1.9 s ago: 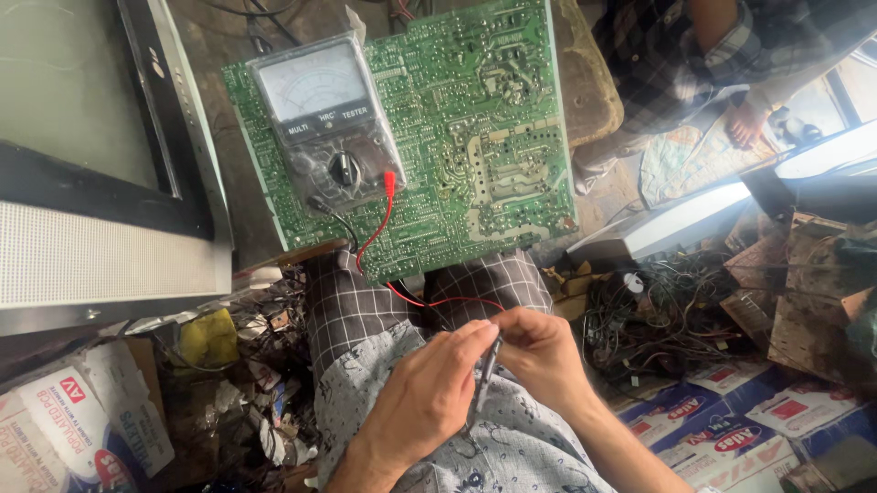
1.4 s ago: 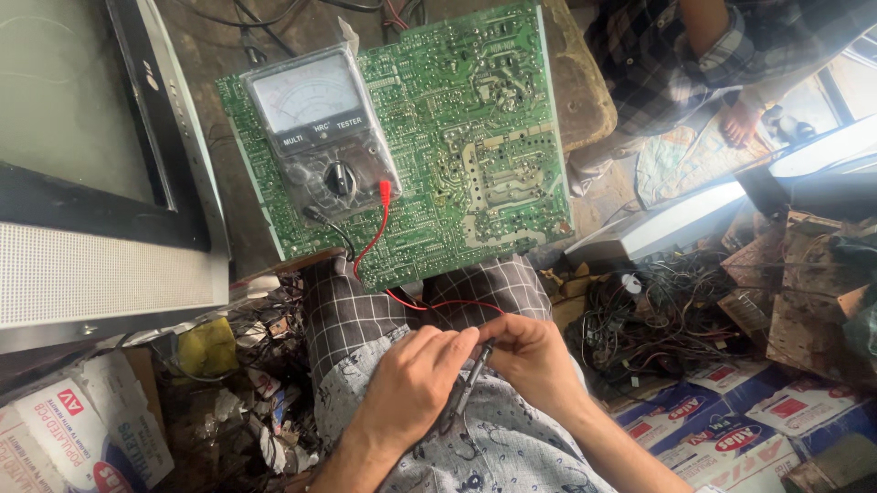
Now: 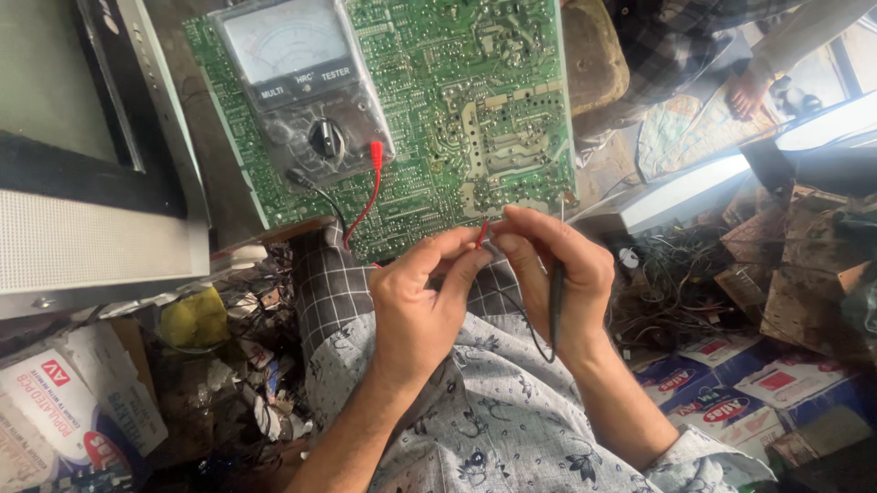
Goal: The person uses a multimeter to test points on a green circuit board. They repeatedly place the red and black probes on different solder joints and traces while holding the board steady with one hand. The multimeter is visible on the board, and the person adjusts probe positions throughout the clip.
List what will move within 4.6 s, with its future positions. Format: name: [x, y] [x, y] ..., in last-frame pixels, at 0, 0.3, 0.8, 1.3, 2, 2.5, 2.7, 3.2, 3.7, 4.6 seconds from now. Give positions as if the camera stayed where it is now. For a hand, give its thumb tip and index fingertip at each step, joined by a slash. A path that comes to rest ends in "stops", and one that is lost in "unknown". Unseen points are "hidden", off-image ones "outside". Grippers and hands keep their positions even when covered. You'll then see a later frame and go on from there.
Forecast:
red test lead: [481, 236] [491, 245] [512, 241] [536, 260] [541, 265] [488, 220] [509, 205] [491, 195] stops
black test probe: [556, 290] [557, 290] [580, 285] [605, 296] [614, 312] [631, 300] [650, 301] [639, 272] [574, 240] [561, 220]
left hand: [481, 251]/[475, 227] [491, 257]/[488, 238] [509, 259]/[519, 234] [540, 270]/[538, 250] [551, 288]/[568, 262] [507, 184]/[499, 172] [524, 164]/[522, 151] [505, 161]/[502, 148] [497, 164]/[497, 155] [498, 165]/[502, 154]
right hand: [510, 234]/[513, 210] [504, 243]/[511, 213] [522, 250]/[521, 228] [550, 254]/[538, 255] [563, 267]/[547, 271] [638, 252]/[566, 252] [628, 248]/[603, 245] [587, 241]/[589, 245] [546, 222]/[557, 209] [528, 193]/[537, 185]

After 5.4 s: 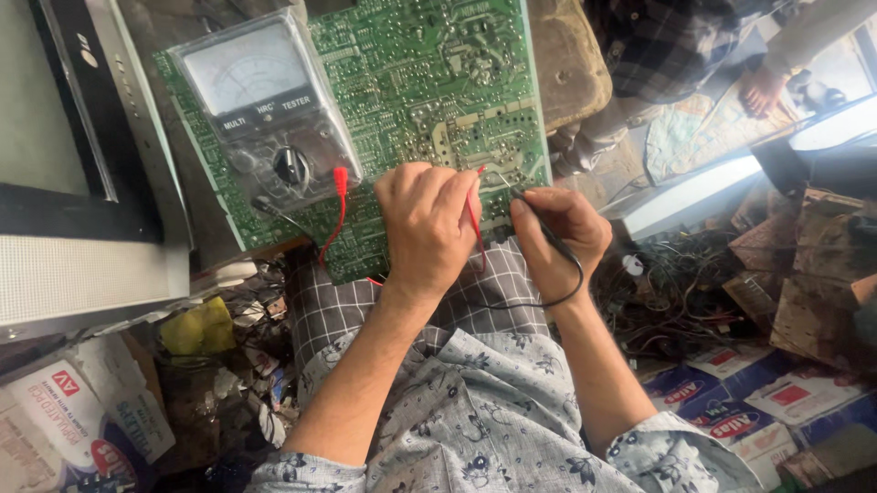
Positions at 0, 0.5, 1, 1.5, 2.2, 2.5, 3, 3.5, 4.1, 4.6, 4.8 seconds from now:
red test lead: [474, 219] [477, 229] [475, 228] [442, 259] [371, 367] [357, 369] [371, 362] [427, 338] [457, 316] [444, 256] [453, 249]
black test probe: [544, 230] [541, 225] [528, 221] [562, 232] [458, 335] [434, 343] [443, 343] [497, 326] [526, 314] [550, 317] [548, 320]
left hand: [481, 184]/[477, 177] [484, 195]/[479, 184] [483, 193]/[481, 184] [458, 225]/[447, 215] [386, 336]/[378, 326] [374, 340]/[362, 331] [386, 333]/[370, 327] [437, 326]/[435, 302] [460, 306]/[457, 286] [451, 224]/[450, 210] [455, 221]/[460, 204]
right hand: [519, 204]/[530, 200] [513, 198]/[523, 192] [501, 199]/[510, 189] [540, 216]/[554, 202] [421, 330]/[416, 307] [397, 334]/[392, 321] [411, 325]/[409, 326] [456, 300]/[448, 310] [485, 290]/[480, 292] [544, 311]/[509, 278] [524, 300]/[513, 283]

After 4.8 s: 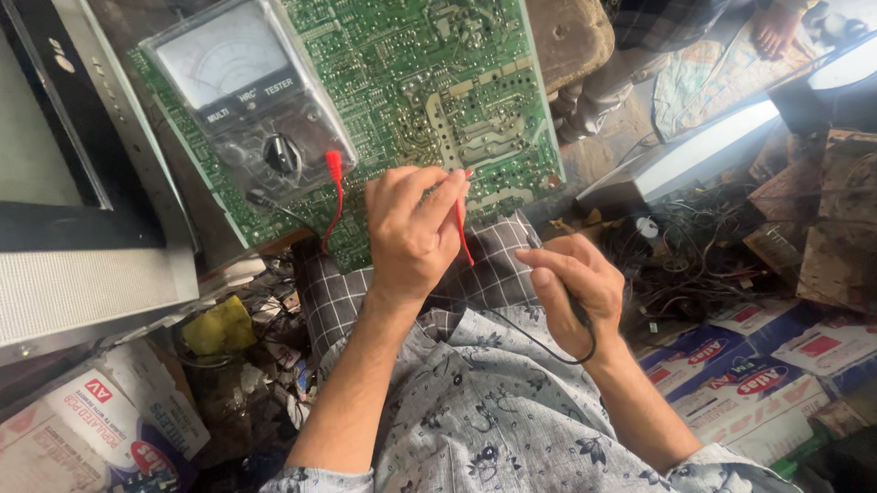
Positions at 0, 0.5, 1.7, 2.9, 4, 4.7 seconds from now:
red test lead: [460, 223] [467, 219] [465, 220] [478, 239] [484, 225] [496, 231]
black test probe: [565, 288] [548, 259] [530, 246] [531, 228] [566, 238] [549, 234]
left hand: [461, 194]/[463, 175] [466, 200]/[468, 178] [466, 192]/[466, 175] [478, 222]/[474, 199] [480, 201]/[479, 182] [495, 203]/[493, 193]
right hand: [538, 269]/[525, 253] [526, 245]/[525, 228] [511, 232]/[519, 222] [509, 210]/[515, 204] [548, 224]/[557, 214] [530, 218]/[537, 210]

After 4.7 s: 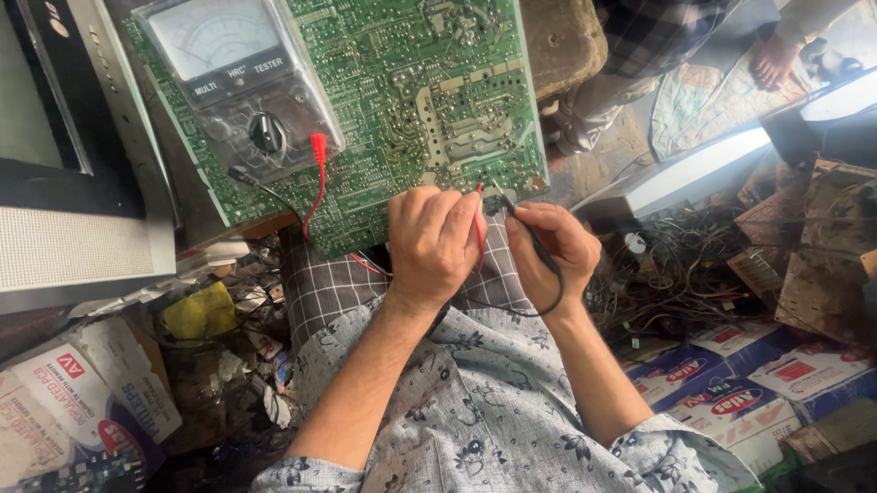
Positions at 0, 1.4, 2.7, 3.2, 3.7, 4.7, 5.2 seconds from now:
red test lead: [478, 230] [475, 216] [458, 182] [462, 184] [464, 185] [467, 194] [466, 194]
black test probe: [532, 238] [528, 222] [525, 206] [521, 206] [525, 198] stops
left hand: [479, 203]/[477, 192] [476, 194]/[474, 179] [463, 151]/[459, 136] [467, 157]/[464, 148] [469, 156]/[464, 150] [471, 165]/[468, 155] [473, 164]/[467, 154]
right hand: [514, 221]/[521, 214] [509, 208]/[515, 201] [500, 188]/[509, 176] [498, 189]/[504, 179] [506, 183]/[512, 173] [498, 175]/[503, 167] [496, 174]/[501, 166]

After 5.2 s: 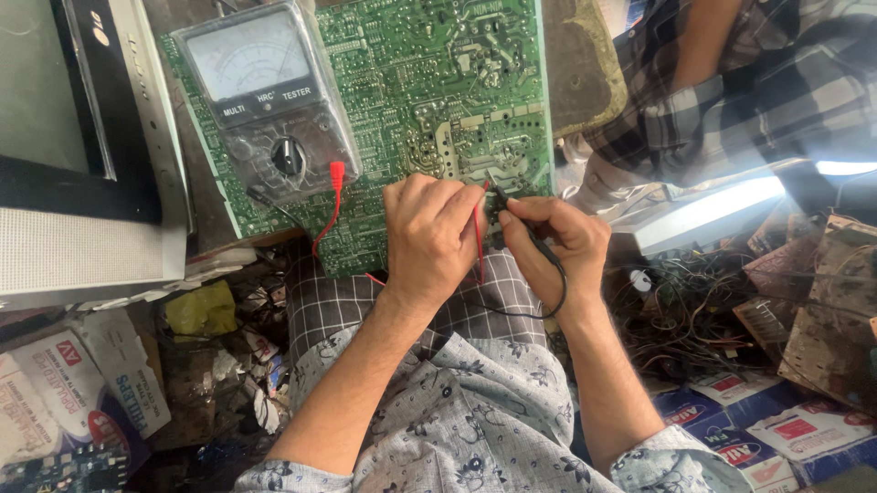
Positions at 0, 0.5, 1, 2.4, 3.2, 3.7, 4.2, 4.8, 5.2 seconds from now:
red test lead: [477, 230] [478, 243] [378, 360] [341, 370] [345, 359] [350, 361] [336, 363] [445, 309] [431, 304]
black test probe: [532, 234] [556, 265] [587, 300] [525, 365] [525, 357] [529, 356] [520, 357] [577, 317] [552, 294]
left hand: [486, 201]/[482, 192] [483, 217]/[480, 210] [392, 331]/[382, 322] [354, 351]/[347, 343] [357, 340]/[352, 330] [358, 330]/[350, 322] [351, 342]/[343, 333] [473, 291]/[461, 276] [455, 285]/[454, 284]
right hand: [508, 212]/[514, 204] [540, 247]/[544, 234] [570, 283]/[580, 261] [496, 369]/[500, 376] [501, 359]/[524, 335] [508, 355]/[522, 342] [519, 335]/[499, 328] [531, 277]/[554, 256] [486, 294]/[507, 262]

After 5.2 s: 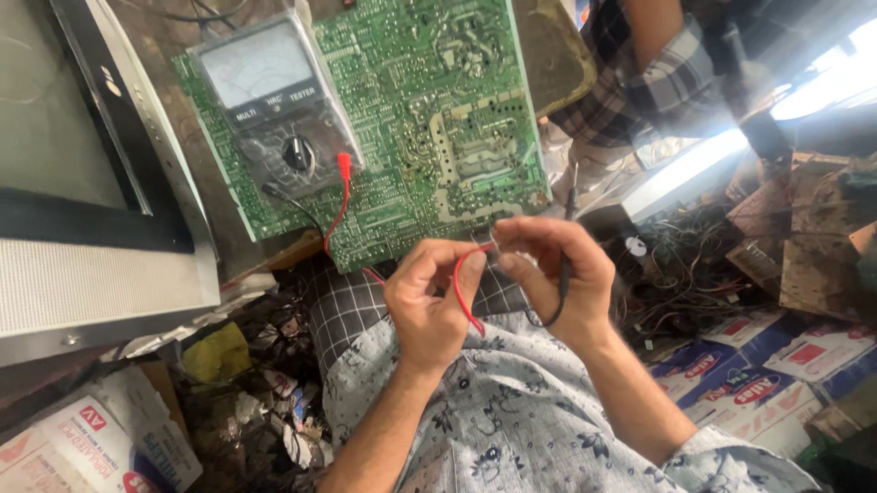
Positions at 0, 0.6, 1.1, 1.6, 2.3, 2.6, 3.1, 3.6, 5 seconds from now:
red test lead: [458, 278] [482, 289] [488, 291] [497, 258] [491, 173] [493, 173] [495, 173] [494, 174] [508, 188]
black test probe: [566, 246] [576, 246] [579, 267] [598, 259] [583, 212] [551, 207] [554, 206] [551, 208] [555, 189]
left hand: [477, 255]/[476, 255] [506, 267]/[507, 260] [505, 261]/[504, 264] [515, 236]/[512, 233] [503, 143]/[500, 131] [502, 145]/[501, 130] [503, 142]/[502, 133] [504, 143]/[502, 133] [506, 169]/[513, 148]
right hand: [505, 261]/[520, 226] [524, 259]/[532, 244] [527, 272]/[533, 272] [547, 243]/[572, 235] [578, 200]/[572, 189] [533, 194]/[544, 185] [535, 192]/[542, 185] [532, 194]/[539, 188] [536, 174]/[539, 167]

